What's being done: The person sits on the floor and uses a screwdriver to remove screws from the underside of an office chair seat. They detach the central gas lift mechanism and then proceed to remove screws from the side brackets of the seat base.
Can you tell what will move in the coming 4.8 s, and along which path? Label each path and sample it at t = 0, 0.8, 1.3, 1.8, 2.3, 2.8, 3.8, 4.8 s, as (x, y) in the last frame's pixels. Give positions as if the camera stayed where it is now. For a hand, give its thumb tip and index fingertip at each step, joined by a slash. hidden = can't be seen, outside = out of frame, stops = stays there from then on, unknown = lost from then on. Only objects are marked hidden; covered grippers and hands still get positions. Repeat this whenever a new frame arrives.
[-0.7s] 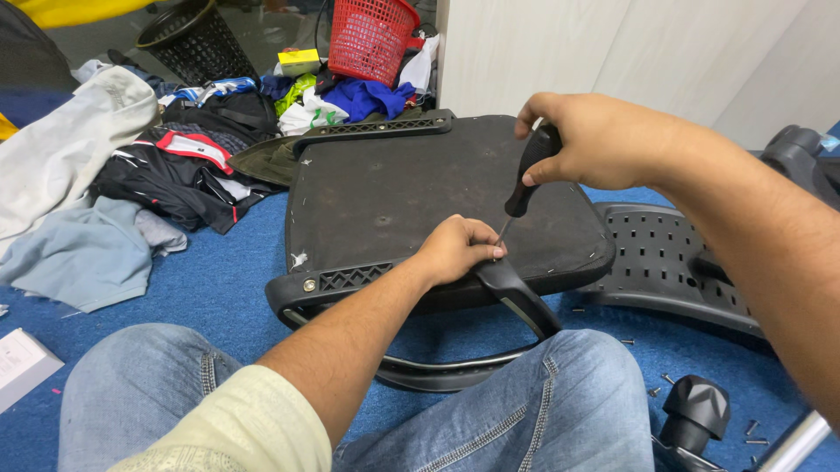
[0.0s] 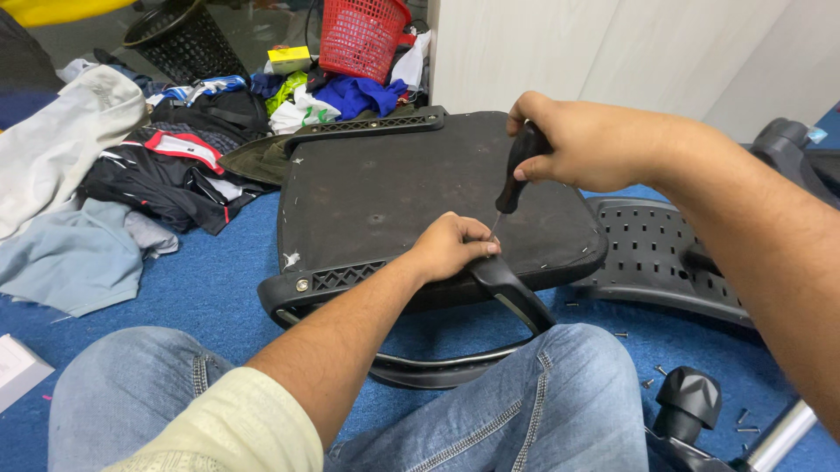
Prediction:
left hand: (496, 248)/(497, 250) (484, 245)/(497, 233) (481, 245)/(495, 238) (480, 249)/(495, 235) (492, 251)/(476, 255) (494, 255)/(493, 256) stops
right hand: (515, 176)/(517, 131) (505, 163)/(515, 135) (517, 166)/(502, 138) (513, 159)/(507, 97) (489, 151)/(499, 130) (505, 164)/(486, 136) (504, 142)/(501, 92) (494, 146)/(502, 115)

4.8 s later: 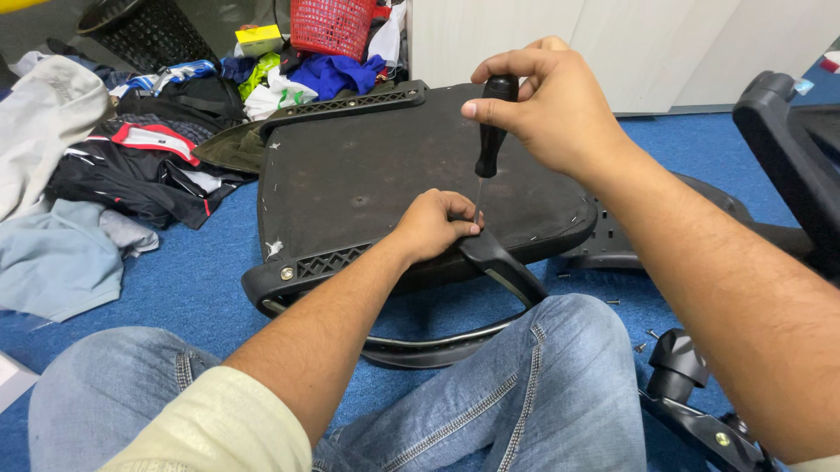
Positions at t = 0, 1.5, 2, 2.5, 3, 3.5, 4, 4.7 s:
right hand: (469, 115)/(477, 80) (486, 104)/(485, 71) (473, 113)/(485, 70) (471, 100)/(486, 73) (485, 92)/(490, 67) (501, 92)/(505, 52) (492, 104)/(498, 61) (490, 92)/(488, 55)

